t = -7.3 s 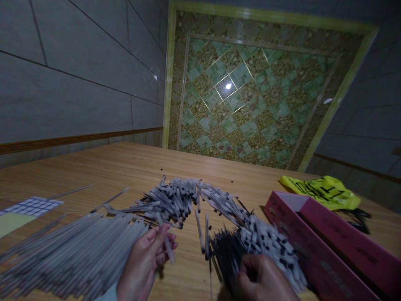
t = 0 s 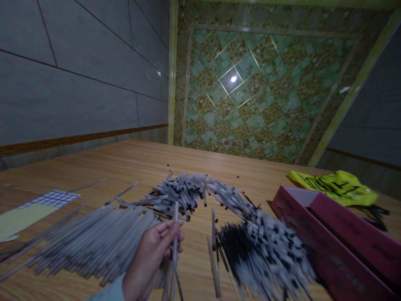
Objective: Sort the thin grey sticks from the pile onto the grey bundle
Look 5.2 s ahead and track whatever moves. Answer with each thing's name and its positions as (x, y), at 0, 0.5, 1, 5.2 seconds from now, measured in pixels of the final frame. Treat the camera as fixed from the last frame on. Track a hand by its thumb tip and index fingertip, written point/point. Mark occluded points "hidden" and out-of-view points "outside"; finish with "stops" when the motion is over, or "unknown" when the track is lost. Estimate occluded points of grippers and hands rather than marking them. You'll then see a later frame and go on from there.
translucent grey stick: (175, 234) (171, 223) (184, 254) hidden
translucent grey stick: (213, 265) (213, 265) (213, 265) (210, 283)
left hand: (183, 222)/(183, 229) (174, 215)/(178, 216) (192, 249)/(193, 239) (170, 276)/(175, 274)

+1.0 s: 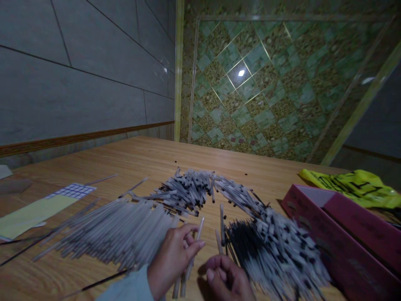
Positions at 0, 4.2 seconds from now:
translucent grey stick: (219, 247) (222, 277)
left hand: (203, 243)/(203, 234) (182, 267)/(187, 266)
right hand: (211, 264)/(210, 271) outside

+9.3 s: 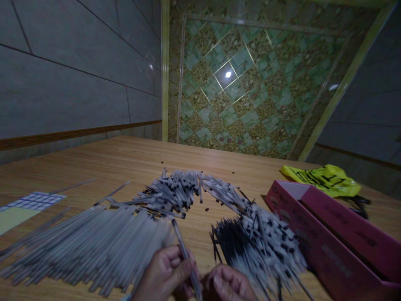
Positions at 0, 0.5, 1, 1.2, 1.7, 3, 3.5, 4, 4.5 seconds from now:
translucent grey stick: (186, 257) (203, 274) (200, 269) (199, 270) (199, 271) (198, 271) (197, 272) (196, 273) (194, 271)
left hand: (195, 258)/(193, 266) (187, 272)/(200, 266) (183, 263)/(192, 265) (183, 262)/(189, 273) (182, 261)/(186, 276) (181, 263)/(186, 279) (181, 264)/(186, 280) (179, 265)/(185, 281) (179, 265)/(182, 282)

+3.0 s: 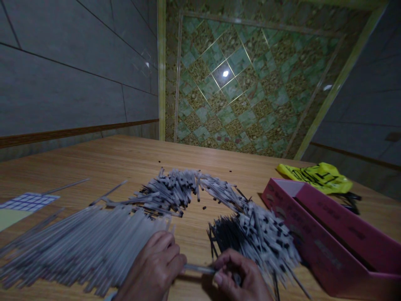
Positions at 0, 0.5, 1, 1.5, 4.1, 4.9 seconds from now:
translucent grey stick: (195, 268) (195, 269) (193, 270) (191, 268) (157, 232) (174, 252)
left hand: (178, 261)/(183, 276) (178, 262)/(183, 277) (176, 263)/(182, 279) (177, 263)/(180, 280) (160, 225)/(163, 223) (178, 239)/(183, 245)
right hand: (215, 274)/(217, 275) (217, 266)/(220, 283) (215, 271)/(216, 286) (221, 274)/(220, 275) (241, 271)/(253, 285) (253, 246)/(257, 258)

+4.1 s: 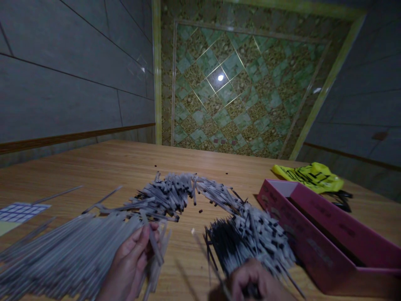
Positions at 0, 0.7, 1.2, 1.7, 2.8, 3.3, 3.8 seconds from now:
translucent grey stick: (152, 238) (170, 258) (169, 259) (159, 263) hidden hidden hidden
left hand: (155, 230)/(158, 229) (172, 244)/(179, 250) (177, 242)/(180, 247) (122, 223)/(120, 230) outside/(203, 266) outside/(199, 266) (184, 299)/(188, 259)
right hand: (235, 273)/(247, 286) (249, 248)/(252, 260) (242, 247)/(250, 261) (237, 244)/(251, 259) (280, 216)/(273, 208) (265, 197)/(257, 196) (186, 232)/(179, 226)

